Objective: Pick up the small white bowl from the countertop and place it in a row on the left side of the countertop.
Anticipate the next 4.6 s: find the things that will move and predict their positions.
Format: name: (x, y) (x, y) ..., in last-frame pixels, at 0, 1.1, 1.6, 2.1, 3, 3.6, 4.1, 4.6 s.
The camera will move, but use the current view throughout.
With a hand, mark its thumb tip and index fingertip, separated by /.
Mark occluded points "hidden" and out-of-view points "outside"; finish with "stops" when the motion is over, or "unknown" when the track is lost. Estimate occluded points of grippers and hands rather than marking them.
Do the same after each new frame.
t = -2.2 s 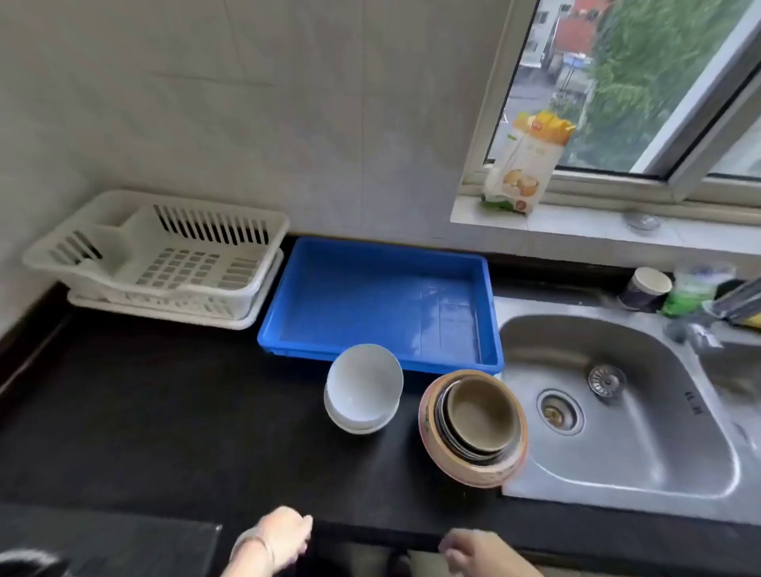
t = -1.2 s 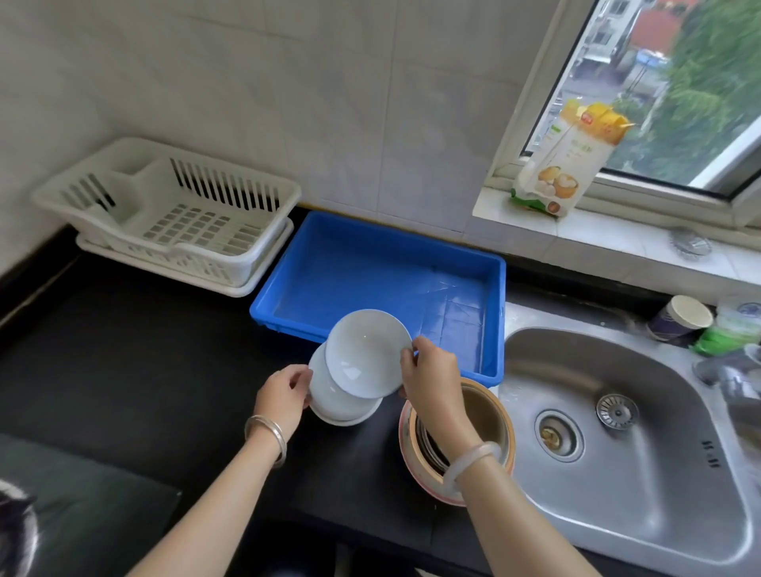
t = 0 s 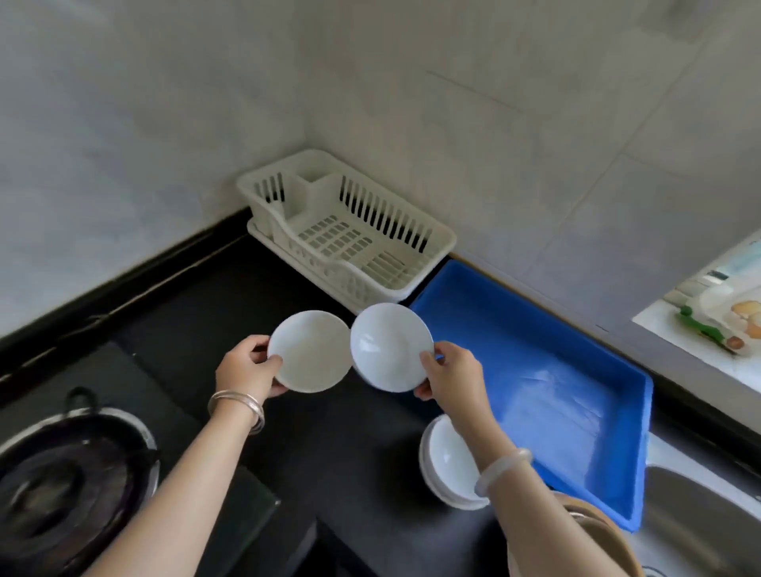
small white bowl: (391, 347) (246, 279) (240, 269) (227, 253) (221, 250) stops
small white bowl: (310, 351) (178, 301) (175, 294) (172, 285) stops
small white bowl: (458, 458) hidden hidden hidden hidden (468, 451) (477, 455) (523, 448)
left hand: (278, 357)/(276, 337) (161, 319)/(148, 311) (165, 309)/(154, 308) (165, 299)/(152, 300) (242, 328)/(245, 316) (426, 432)/(432, 416) (424, 432)/(430, 418) (432, 430)/(436, 421)
right hand: (432, 355)/(424, 366) (263, 285)/(264, 284) (253, 277)/(268, 268) (238, 263)/(253, 255) (299, 292)/(287, 296) (492, 448)/(498, 448) (508, 441)/(510, 447) (549, 447)/(549, 463)

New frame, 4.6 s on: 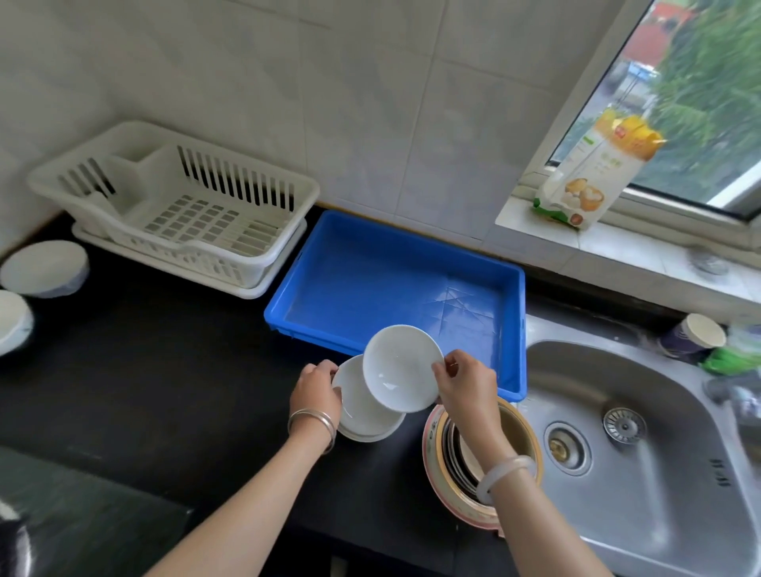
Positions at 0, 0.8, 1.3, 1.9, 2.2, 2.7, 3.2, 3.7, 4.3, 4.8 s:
small white bowl: (403, 369) (342, 318) (183, 312) (136, 306) (128, 304) (115, 297) (104, 293) stops
small white bowl: (366, 400) (272, 346) (97, 371) (49, 356) (46, 358) (48, 357) (49, 357) (43, 357) stops
left hand: (334, 382)/(338, 372) (231, 353)/(232, 337) (58, 399)/(51, 386) (26, 388)/(8, 381) (28, 390)/(8, 383) (25, 386)/(15, 381) (27, 386)/(16, 384) (86, 397)/(78, 393) (328, 407)/(326, 390) (335, 418)/(327, 399)
right hand: (438, 359)/(440, 373) (380, 318)/(373, 320) (219, 305)/(219, 305) (172, 304)/(170, 300) (161, 300)/(164, 297) (146, 299)/(157, 292) (135, 295)/(145, 289) (168, 291)/(161, 292) (402, 382)/(400, 384) (407, 386)/(409, 386)

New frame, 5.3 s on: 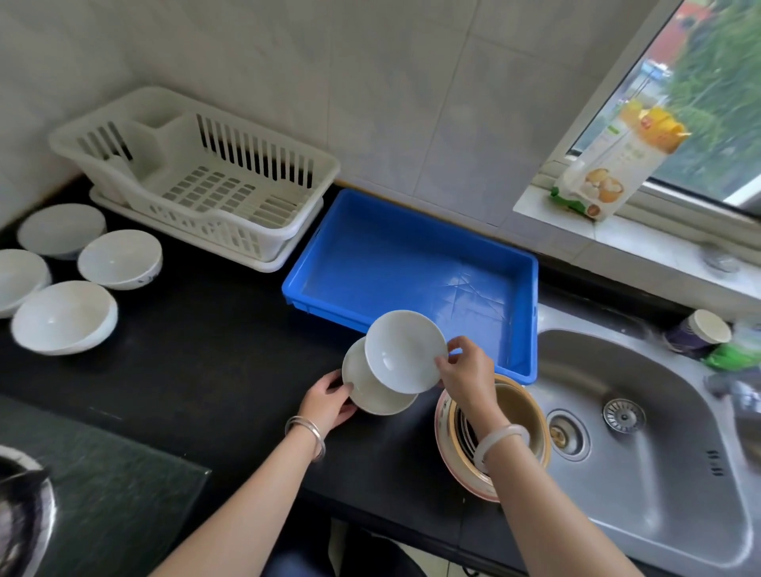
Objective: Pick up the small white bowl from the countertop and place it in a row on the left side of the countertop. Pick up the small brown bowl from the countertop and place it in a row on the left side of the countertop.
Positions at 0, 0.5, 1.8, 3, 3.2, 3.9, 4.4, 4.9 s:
small white bowl: (405, 351) (371, 328) (202, 299) (185, 287) stops
wider white bowl with blue motif: (376, 379) (317, 363) (142, 361) (135, 354) stops
small brown bowl: (510, 422) (510, 422) (510, 422) (510, 422) (510, 422) (510, 422) (513, 429) (548, 421)
left hand: (353, 385)/(345, 371) (289, 376)/(281, 359) (106, 394)/(96, 381) (146, 404)/(140, 398) (221, 388)/(227, 379) (476, 411)/(473, 390) (479, 411)/(477, 399) (480, 402)/(481, 405)
right hand: (440, 355)/(443, 349) (403, 336)/(405, 323) (230, 305)/(242, 294) (242, 302)/(239, 301) (307, 319)/(297, 324) (535, 427)/(539, 421) (546, 423)/(552, 427) (572, 424)/(574, 422)

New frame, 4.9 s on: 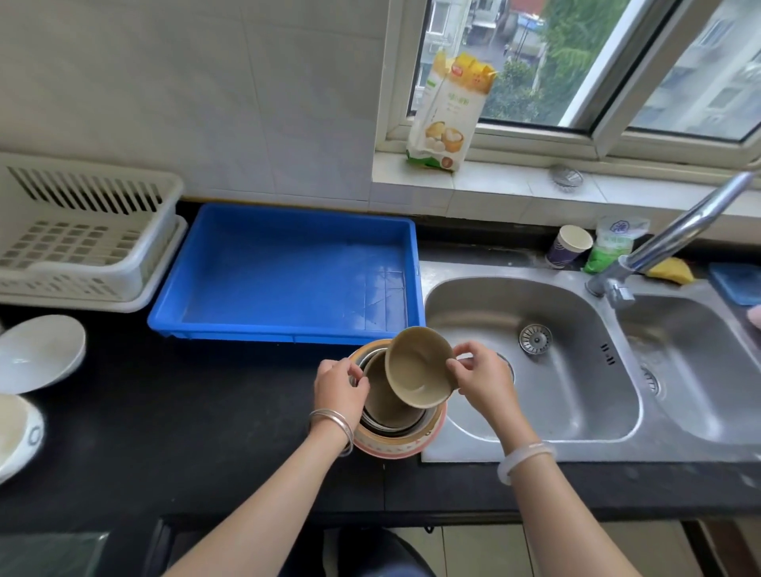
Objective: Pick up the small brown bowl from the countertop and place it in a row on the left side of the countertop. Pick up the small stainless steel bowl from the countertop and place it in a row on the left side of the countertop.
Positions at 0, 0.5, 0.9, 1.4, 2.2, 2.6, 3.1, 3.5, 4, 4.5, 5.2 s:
small brown bowl: (421, 368) (400, 330) (272, 347) (135, 374) (107, 374) stops
small brown bowl: (388, 395) (348, 357) (214, 394) (103, 453) (92, 453) (82, 454) (72, 457) stops
small stainless steel bowl: hidden (386, 385) (386, 385) (386, 385) (386, 385) (386, 385) (386, 385) (386, 385) (395, 386) (417, 368) (360, 327)
small stainless steel bowl: hidden hidden hidden hidden hidden hidden hidden hidden hidden (390, 402) (318, 364)
left hand: (362, 371)/(362, 373) (308, 352)/(310, 357) (166, 415)/(165, 415) (50, 492)/(47, 490) (39, 490)/(32, 486) (20, 489)/(16, 480) (234, 380)/(234, 364) (359, 380)/(362, 360) (351, 374)/(355, 360) (367, 375)/(367, 370) (278, 366)/(275, 365)
right hand: (450, 363)/(449, 360) (434, 330)/(427, 325) (310, 340)/(305, 339) (178, 363)/(170, 358) (145, 364)/(148, 357) (152, 358)/(161, 349) (324, 338)/(318, 345) (425, 372)/(424, 370) (429, 367)/(432, 371) (455, 366)/(454, 371) (398, 322)/(399, 324)

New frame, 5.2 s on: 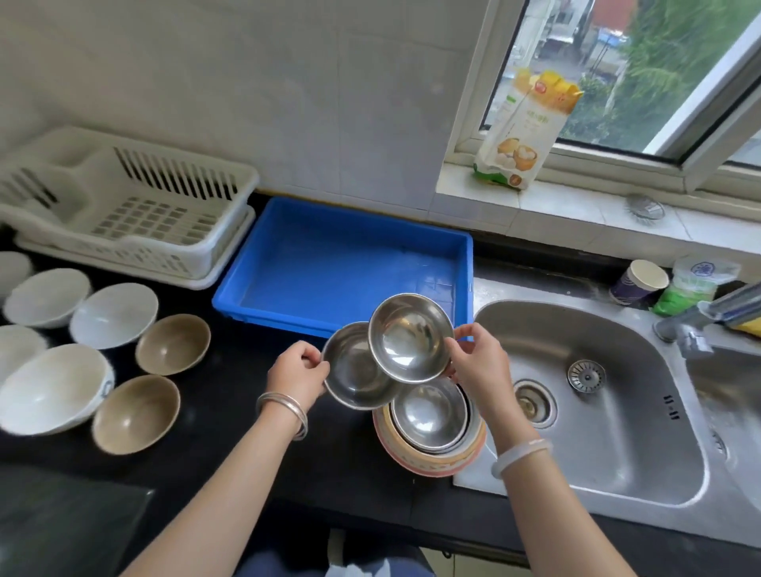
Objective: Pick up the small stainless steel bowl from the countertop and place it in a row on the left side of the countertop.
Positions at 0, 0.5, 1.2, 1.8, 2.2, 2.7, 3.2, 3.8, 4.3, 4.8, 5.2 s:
small stainless steel bowl: (410, 338) (288, 360) (244, 363) (235, 360) stops
small stainless steel bowl: (361, 366) (245, 418) (216, 438) (215, 438) (208, 439) (202, 440) stops
small stainless steel bowl: (428, 410) (428, 410) (428, 410) (428, 410) (428, 410) (428, 410) (428, 410) (428, 410) (437, 404) (458, 386) (467, 386)
left hand: (324, 364)/(323, 362) (200, 437)/(196, 435) (169, 462)/(169, 453) (164, 460)/(167, 452) (164, 450)/(176, 444) (367, 387)/(363, 373) (402, 404)/(397, 377) (401, 403)/(395, 378) (401, 404)/(395, 377) (396, 403)/(395, 375) (400, 384)/(398, 371)
right hand: (448, 337)/(449, 341) (329, 355)/(328, 356) (278, 356)/(279, 353) (268, 355)/(270, 351) (288, 350)/(287, 346) (449, 390)/(460, 373) (467, 406)/(472, 396) (460, 405)/(476, 397) (474, 388)/(475, 373) (496, 382)/(495, 398) (502, 383)/(499, 385)

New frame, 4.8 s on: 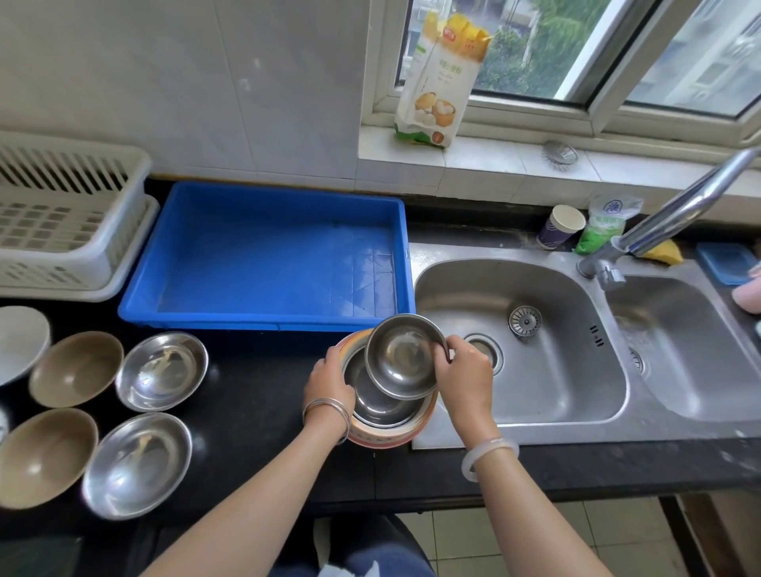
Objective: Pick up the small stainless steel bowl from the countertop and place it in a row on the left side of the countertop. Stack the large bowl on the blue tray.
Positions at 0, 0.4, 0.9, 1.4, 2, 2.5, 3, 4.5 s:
small stainless steel bowl: (405, 356) (414, 354) (413, 340) (294, 340) (258, 364) (256, 362) (249, 360) (248, 361)
wider stainless steel bowl: (380, 390) (380, 390) (371, 368) (264, 419) (240, 453) (242, 450) (242, 451) (234, 449)
left hand: (347, 384)/(342, 355) (347, 365)/(343, 351) (332, 345)/(337, 347) (211, 420)/(216, 411) (188, 445)/(199, 432) (192, 434)/(202, 417) (189, 433)/(204, 414) (321, 373)/(322, 374)
right hand: (442, 345)/(442, 361) (447, 345)/(444, 347) (446, 326)/(443, 334) (334, 323)/(330, 332) (306, 348)/(299, 355) (300, 349)/(292, 355) (289, 350)/(285, 351) (419, 370)/(417, 367)

